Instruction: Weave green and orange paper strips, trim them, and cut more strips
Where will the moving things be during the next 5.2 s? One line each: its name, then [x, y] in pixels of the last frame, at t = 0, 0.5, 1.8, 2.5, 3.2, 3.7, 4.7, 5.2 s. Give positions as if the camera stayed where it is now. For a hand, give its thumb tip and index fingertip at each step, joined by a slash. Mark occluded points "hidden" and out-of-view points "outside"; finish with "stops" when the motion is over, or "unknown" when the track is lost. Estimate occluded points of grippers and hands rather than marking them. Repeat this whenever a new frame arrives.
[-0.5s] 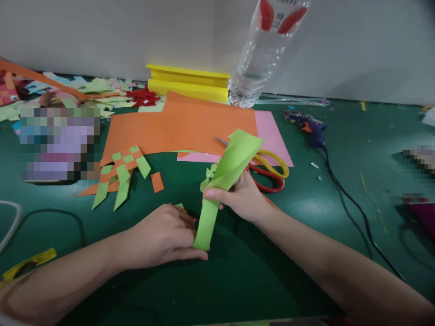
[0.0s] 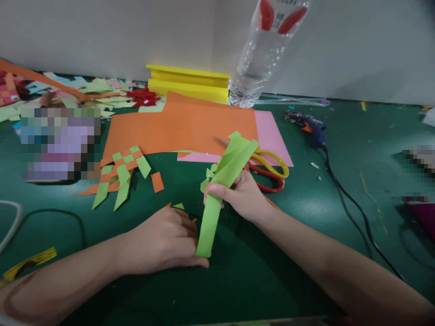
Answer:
wide green paper strip: [215, 193] [216, 201] [217, 210] [218, 213] [218, 216] [216, 218] [213, 220] [213, 223]
left hand: [210, 263]/[196, 258] [214, 271]/[196, 265] [216, 283]/[198, 272] [214, 281]/[197, 275] [213, 284]/[188, 278] [210, 287]/[190, 281] [207, 284]/[181, 284] [208, 300]/[186, 290]
right hand: [203, 190]/[209, 200] [211, 176]/[208, 199] [211, 177]/[215, 191] [221, 163]/[212, 185] [228, 158]/[222, 173] [227, 160]/[225, 169] [223, 162]/[221, 168] [223, 160]/[222, 166]

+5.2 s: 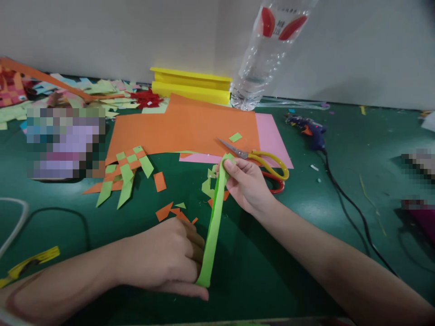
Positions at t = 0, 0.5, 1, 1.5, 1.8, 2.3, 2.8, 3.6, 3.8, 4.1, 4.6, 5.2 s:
wide green paper strip: [214, 222] [208, 239] [199, 233] [201, 225] [200, 230] [202, 227] [202, 228] [201, 225] [199, 213] [201, 221] [203, 228] [198, 217]
right hand: [225, 160]/[223, 166] [222, 161]/[222, 167] [216, 168]/[213, 169] [206, 182]/[200, 179] [202, 188]/[198, 188] [210, 175]/[203, 184] [217, 166]/[201, 170] [212, 178]/[200, 180] [196, 204]/[191, 201] [198, 196]/[188, 191] [219, 165]/[212, 176] [200, 196]/[207, 198]

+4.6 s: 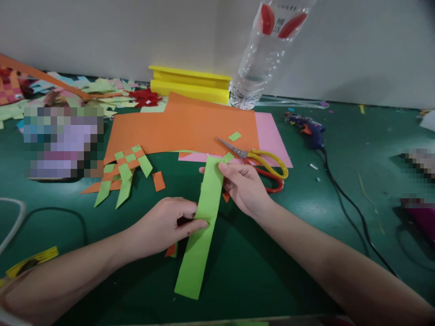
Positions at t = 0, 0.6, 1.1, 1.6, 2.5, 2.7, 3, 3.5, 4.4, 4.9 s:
wide green paper strip: [203, 227] [198, 217] [212, 184] [221, 176] [223, 202] [221, 188] [204, 171] [198, 182] [180, 194] [176, 193]
left hand: [204, 220]/[183, 230] [203, 209]/[197, 218] [206, 214]/[202, 223] [206, 217]/[199, 221] [212, 252]/[192, 263] [203, 223]/[192, 224] [162, 172]/[164, 152] [159, 172]/[163, 157] [206, 230]/[215, 197] [201, 211]/[207, 186]
right hand: [218, 164]/[211, 175] [200, 195]/[207, 197] [218, 168]/[219, 177] unknown

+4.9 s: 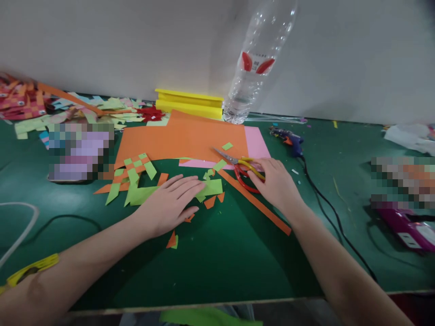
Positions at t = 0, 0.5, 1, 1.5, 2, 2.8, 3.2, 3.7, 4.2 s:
scissors with red and yellow handles: [243, 168] [243, 165] [257, 177] [256, 188] [252, 189] [248, 188] [244, 191] [259, 184] [256, 188]
left hand: [198, 207]/[203, 187] [190, 197]/[202, 188] [190, 194]/[195, 181] [186, 191]/[198, 187] [190, 199]/[206, 186] [192, 199]/[205, 184] [191, 198]/[205, 183] [190, 196]/[201, 178] [189, 194]/[200, 179]
right hand: [249, 171]/[249, 165] [246, 172]/[246, 162] [260, 186]/[258, 170] [262, 197]/[254, 180] [261, 196]/[249, 180] [256, 195]/[246, 179] [251, 198]/[242, 183] [262, 195]/[256, 175] [260, 199]/[254, 179]

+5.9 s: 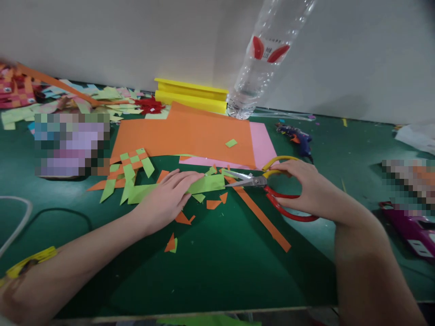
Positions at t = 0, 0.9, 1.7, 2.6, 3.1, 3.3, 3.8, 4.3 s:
wide green paper strip: [177, 188] [182, 193] [192, 194] [192, 195] [192, 195] [200, 196] [200, 197] [202, 193]
scissors with red and yellow handles: [268, 184] [249, 196] stops
left hand: [186, 192]/[203, 178] [194, 194]/[207, 182] [194, 198]/[207, 194] [176, 195]/[208, 191] [179, 196]/[210, 191] [191, 187]/[208, 182] [187, 200]/[210, 197] [189, 195]/[210, 191]
right hand: [271, 195]/[268, 173] [256, 207]/[246, 186] [257, 207]/[247, 183] [251, 209]/[242, 187] [251, 209]/[241, 188] [252, 207]/[245, 186] [257, 209]/[246, 186] [253, 207]/[244, 183]

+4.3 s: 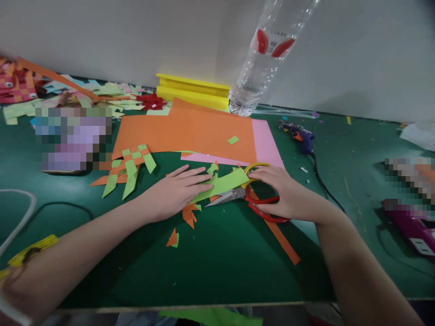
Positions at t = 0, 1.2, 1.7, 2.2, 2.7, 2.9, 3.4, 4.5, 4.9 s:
wide green paper strip: [204, 189] [206, 186] [206, 185] [207, 185] [208, 184] [209, 184] [211, 182] [214, 181] [214, 180]
scissors with red and yellow handles: [248, 193] [247, 191] [245, 192] [241, 194] [236, 197] [239, 198] [241, 196] [236, 195] [230, 197]
left hand: [191, 191]/[211, 188] [192, 187]/[207, 185] [174, 185]/[206, 183] [175, 185]/[206, 183] [178, 186]/[207, 183] [178, 185]/[208, 183] [190, 182]/[197, 182] [186, 180]/[201, 182] [188, 181]/[203, 182]
right hand: [255, 204]/[246, 180] [253, 201]/[248, 179] [252, 202]/[245, 181] [246, 204]/[239, 183] [241, 207]/[235, 188] [246, 206]/[237, 187] [247, 207]/[240, 186] [242, 204]/[236, 185] [235, 206]/[233, 186]

